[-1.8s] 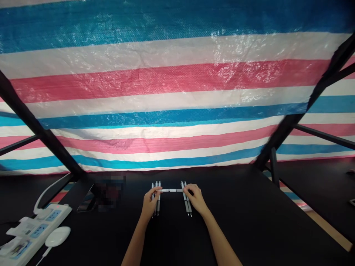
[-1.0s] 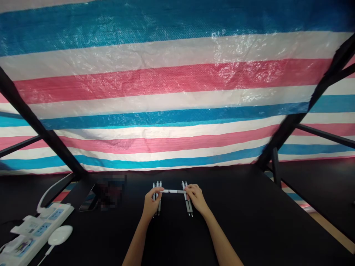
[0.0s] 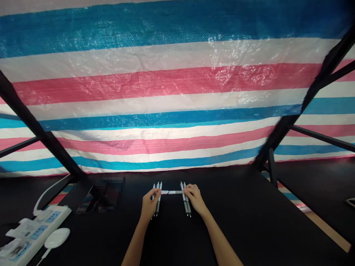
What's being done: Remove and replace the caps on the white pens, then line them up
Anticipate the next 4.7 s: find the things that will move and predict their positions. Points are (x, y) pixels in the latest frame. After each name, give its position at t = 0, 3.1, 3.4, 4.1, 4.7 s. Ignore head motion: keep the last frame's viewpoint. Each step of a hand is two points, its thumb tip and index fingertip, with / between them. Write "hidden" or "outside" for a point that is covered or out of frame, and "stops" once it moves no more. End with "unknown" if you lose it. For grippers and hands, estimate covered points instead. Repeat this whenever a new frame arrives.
white pen: (171, 192) (152, 204) (152, 204) hidden hidden
left hand: (161, 191)/(161, 191) (152, 188)/(151, 188) (155, 192)/(153, 185) (160, 190)/(162, 183) (163, 189)/(162, 180)

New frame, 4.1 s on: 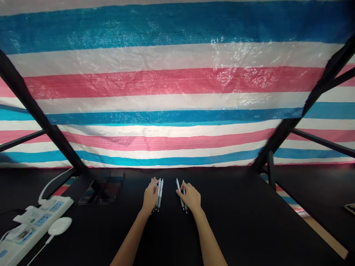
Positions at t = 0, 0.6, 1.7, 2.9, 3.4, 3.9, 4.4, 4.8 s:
white pen: (185, 197) hidden (177, 186) (177, 184) (175, 185) (173, 185) (173, 186) (176, 183)
left hand: (158, 186)/(161, 180) (162, 185)/(161, 176) (171, 184)/(170, 177) (173, 185)/(174, 181) (171, 185)/(168, 186) (168, 184)/(165, 187) (166, 182)/(163, 191) (174, 182)/(171, 185)

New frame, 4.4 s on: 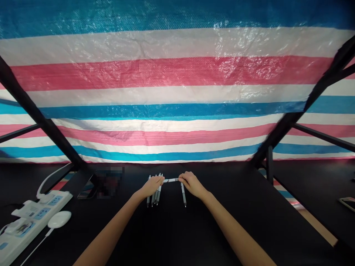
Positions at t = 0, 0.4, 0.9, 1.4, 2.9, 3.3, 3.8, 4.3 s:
left hand: (165, 176)/(162, 185) (173, 177)/(170, 180) (162, 174)/(163, 176) (162, 177)/(165, 178) (160, 176)/(161, 178) (159, 175)/(160, 183) stops

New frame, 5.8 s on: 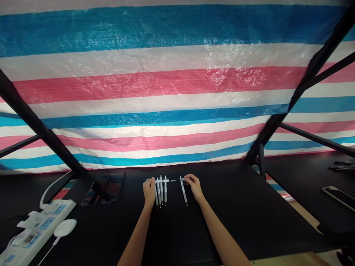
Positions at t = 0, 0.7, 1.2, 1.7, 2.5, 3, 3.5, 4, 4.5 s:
left hand: (153, 178)/(156, 186) (157, 178)/(160, 186) stops
right hand: (186, 178)/(184, 178) (181, 181)/(181, 180) (180, 183)/(179, 181) (181, 179)/(181, 186) (181, 179)/(181, 180) stops

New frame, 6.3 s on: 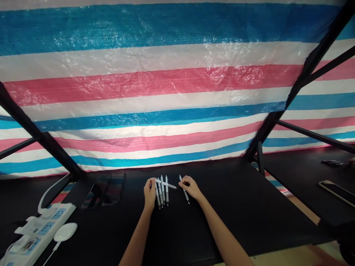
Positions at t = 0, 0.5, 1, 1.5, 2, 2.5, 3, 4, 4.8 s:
white pen: (166, 184) (155, 194) (154, 194) (153, 197) (154, 197) (153, 196) (153, 196) (154, 196) hidden
left hand: (154, 179)/(156, 179) (149, 180)/(150, 176) (149, 180)/(150, 177) (149, 180)/(151, 178) (150, 180)/(151, 178) (149, 178)/(149, 176) (150, 178)/(151, 177) (150, 178)/(148, 177) (162, 184)/(161, 177)

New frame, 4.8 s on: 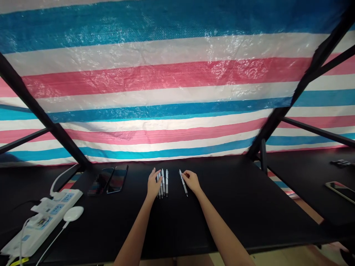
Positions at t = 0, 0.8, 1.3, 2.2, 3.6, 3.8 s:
white pen: (184, 183) (185, 177) (190, 171) (168, 177) (172, 177) (173, 178)
left hand: (162, 177)/(161, 170) (164, 177)/(163, 171) (165, 178)/(165, 171) (159, 175)/(161, 176) (159, 175)/(161, 184) (161, 175)/(163, 183)
right hand: (182, 173)/(184, 179) (185, 172)/(186, 169) (189, 169)/(188, 166) (177, 177)/(174, 180) (182, 173)/(180, 167) (182, 172)/(178, 172)

